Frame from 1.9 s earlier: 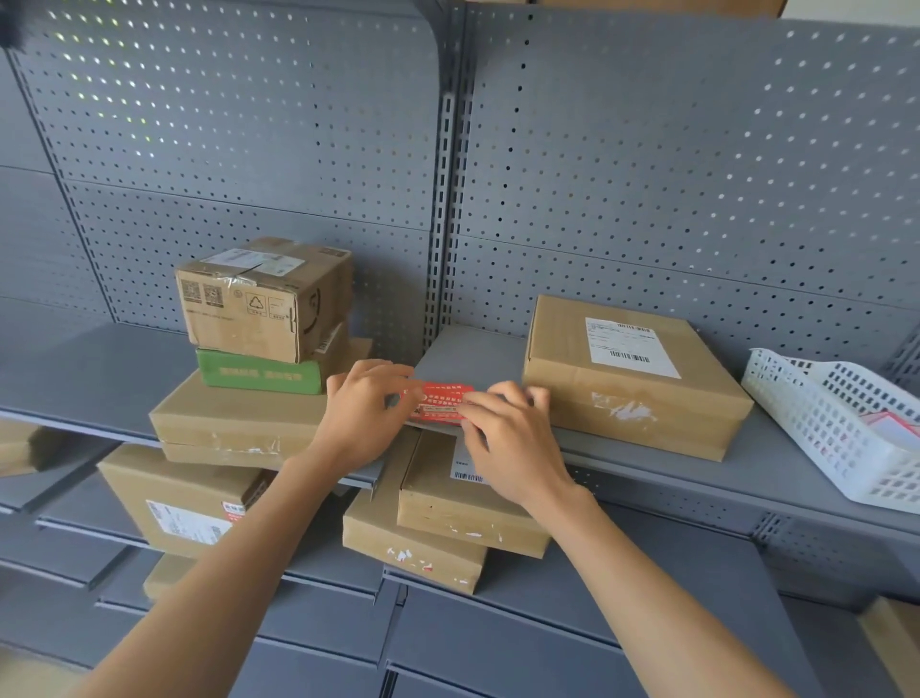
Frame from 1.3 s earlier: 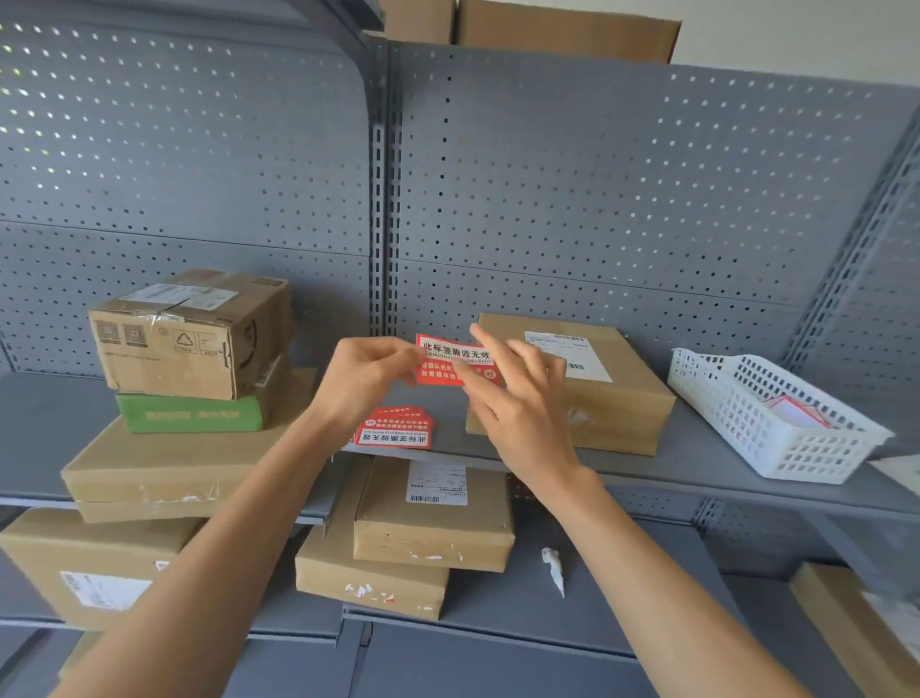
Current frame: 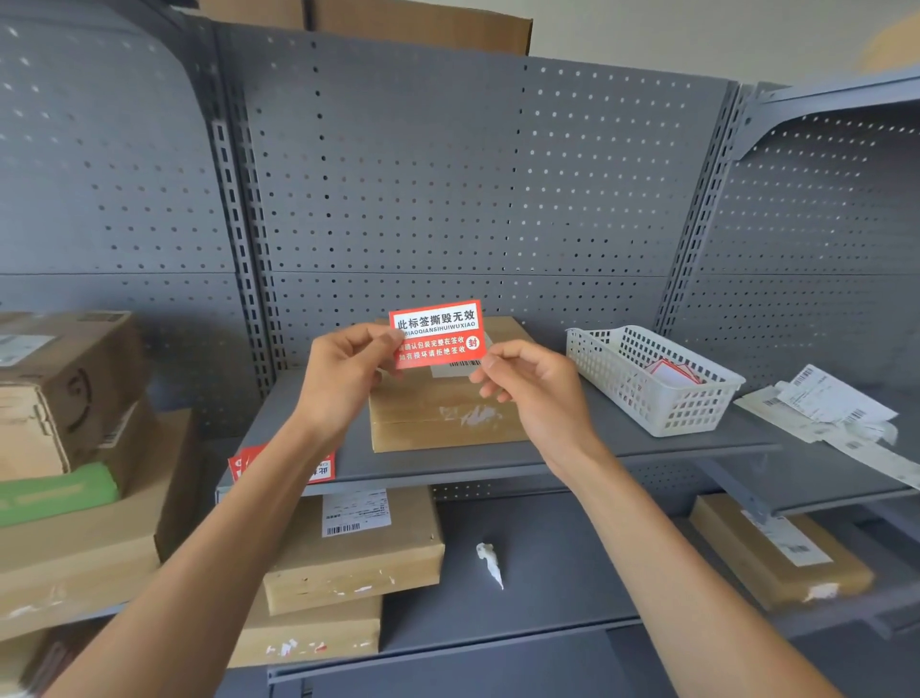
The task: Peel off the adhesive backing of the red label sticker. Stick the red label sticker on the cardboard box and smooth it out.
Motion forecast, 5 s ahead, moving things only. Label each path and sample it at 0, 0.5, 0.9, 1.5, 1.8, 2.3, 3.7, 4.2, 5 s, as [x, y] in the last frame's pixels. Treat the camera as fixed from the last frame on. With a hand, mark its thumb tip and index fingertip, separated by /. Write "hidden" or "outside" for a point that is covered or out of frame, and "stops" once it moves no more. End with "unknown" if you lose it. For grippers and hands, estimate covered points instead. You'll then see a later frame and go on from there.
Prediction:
red and white label sticker: [437, 334] [450, 315] [494, 322] [505, 322] [520, 336] [507, 338] [521, 311] [587, 317] [594, 348]
white red-edged backing paper: hidden hidden hidden hidden hidden hidden [696, 326] [677, 363] [671, 375]
left hand: [394, 334]/[406, 353] [473, 355]/[476, 348] [476, 343]/[486, 340] [471, 342]/[483, 343] [476, 349]/[486, 352] [475, 352]/[481, 361] [478, 312]/[498, 318] [546, 317]/[569, 325] [583, 333]/[577, 346]
right hand: [489, 362]/[479, 366] [496, 350]/[483, 353] [498, 349]/[484, 353] [502, 352]/[485, 353] [501, 359]/[491, 360] [500, 367]/[494, 375] [734, 346]/[720, 341] [732, 359]/[719, 368] [604, 319]/[602, 348]

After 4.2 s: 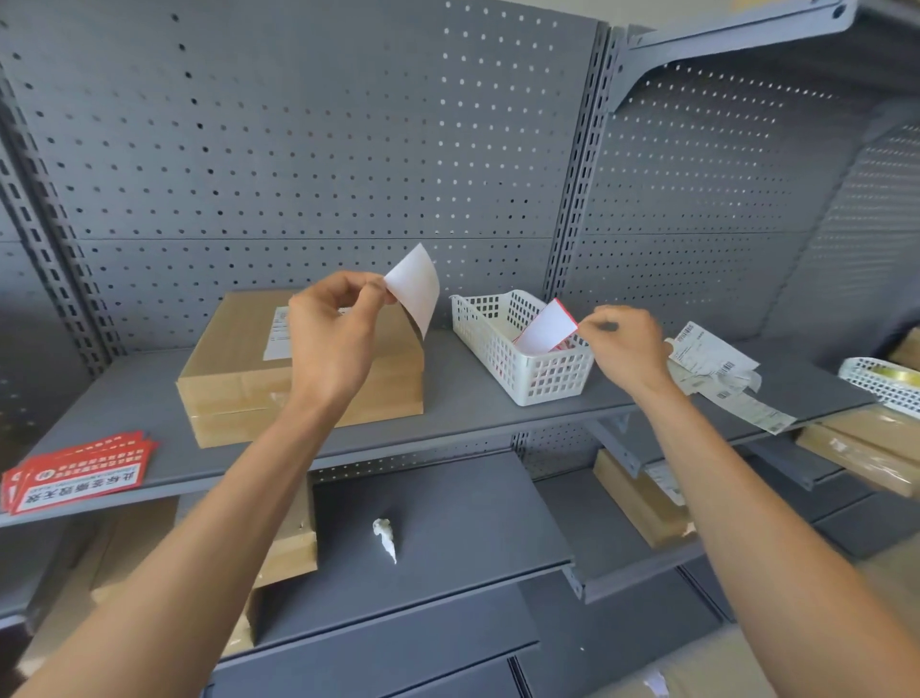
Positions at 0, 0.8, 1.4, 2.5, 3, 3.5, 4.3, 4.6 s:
red and white label sticker: [414, 286] [411, 322] [334, 329] [306, 410] [308, 405] stops
left hand: [372, 288]/[393, 296] [397, 306]/[397, 320] [274, 325]/[269, 325] [253, 406]/[255, 416] [259, 402]/[259, 411] [261, 400]/[263, 419] [261, 399]/[242, 406] [240, 395]/[188, 371]
right hand: [586, 324]/[575, 333] [417, 289]/[425, 322] [388, 329]/[383, 350] [344, 411]/[348, 428] [349, 403]/[352, 420] [355, 397]/[361, 423] [347, 396]/[371, 425] [371, 382]/[401, 354]

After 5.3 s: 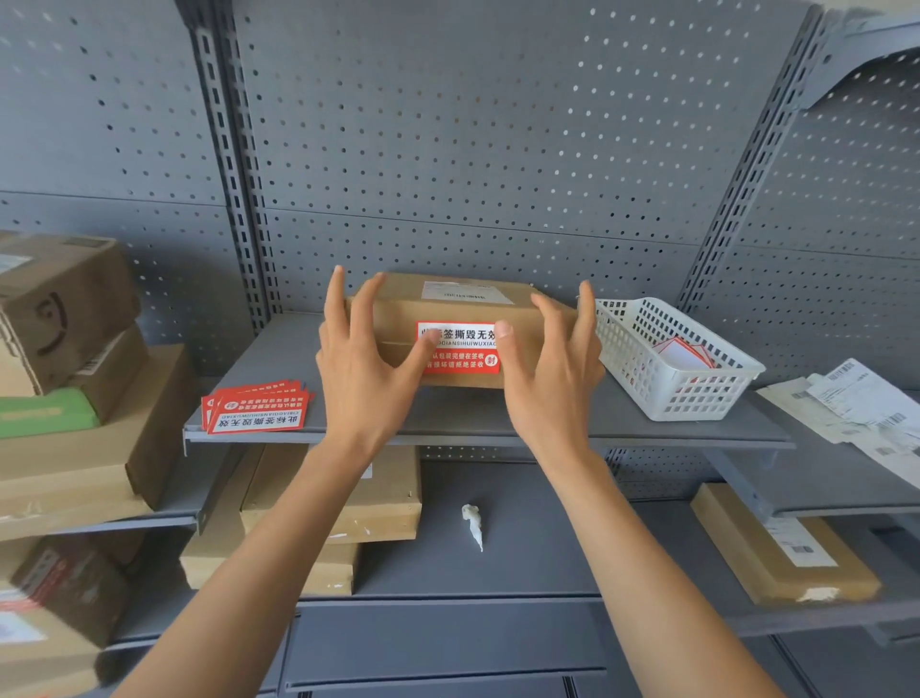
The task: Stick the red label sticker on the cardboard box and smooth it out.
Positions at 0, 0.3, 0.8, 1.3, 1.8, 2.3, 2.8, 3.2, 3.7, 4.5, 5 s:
red and white label sticker: [459, 348] [467, 329] [470, 331] [471, 338] [473, 345] [468, 346] [466, 349] [460, 355] [456, 351] [445, 355] [442, 362]
left hand: [434, 328]/[387, 277] [452, 286]/[407, 273] [457, 292]/[406, 259] [427, 296]/[398, 257] [438, 319]/[403, 266] [448, 347]/[395, 261] [453, 352]/[392, 266] [439, 378]/[388, 273] [436, 364]/[377, 267] [433, 377]/[366, 271] [413, 343]/[367, 280]
right hand: [504, 324]/[532, 297] [504, 291]/[532, 280] [494, 299]/[524, 284] [523, 304]/[518, 288] [503, 319]/[519, 296] [474, 344]/[521, 284] [474, 353]/[523, 284] [481, 375]/[523, 290] [471, 360]/[523, 284] [446, 376]/[510, 282] [479, 335]/[504, 300]

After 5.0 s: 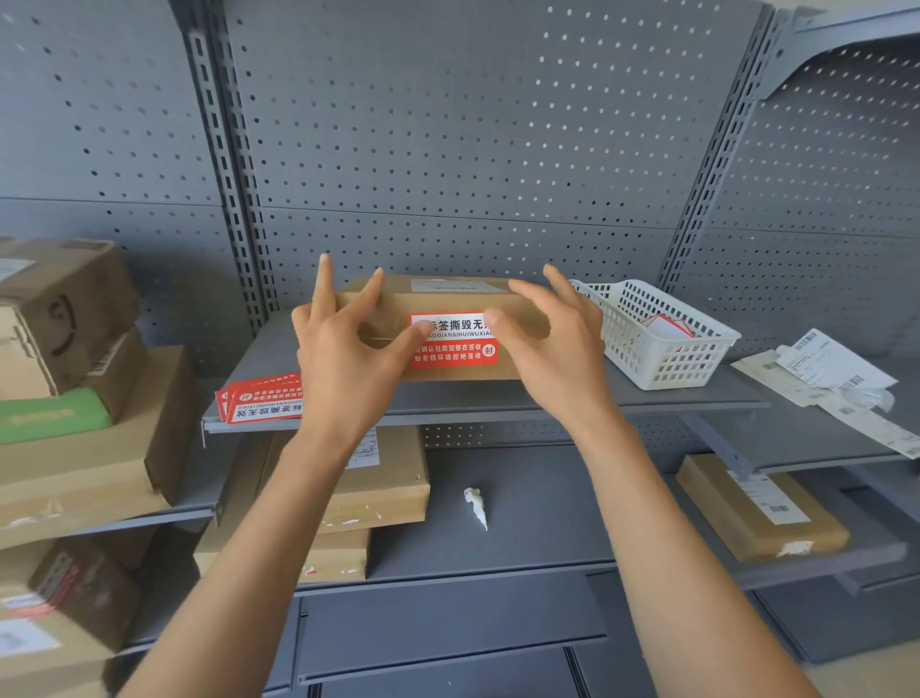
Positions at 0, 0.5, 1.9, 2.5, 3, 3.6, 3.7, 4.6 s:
red and white label sticker: [454, 340] [445, 350] [444, 329] [449, 329] [435, 346] [439, 361] [437, 362] [437, 375]
left hand: [427, 322]/[379, 266] [406, 308]/[379, 278] [445, 357]/[393, 263] [406, 347]/[398, 275] [412, 325]/[388, 281] [409, 360]/[391, 304] [402, 365]/[389, 307] [358, 370]/[389, 327]
right hand: [488, 313]/[507, 280] [480, 312]/[496, 292] [441, 343]/[503, 259] [489, 345]/[506, 268] [459, 324]/[485, 288] [472, 348]/[485, 307] [471, 359]/[485, 309] [511, 370]/[486, 324]

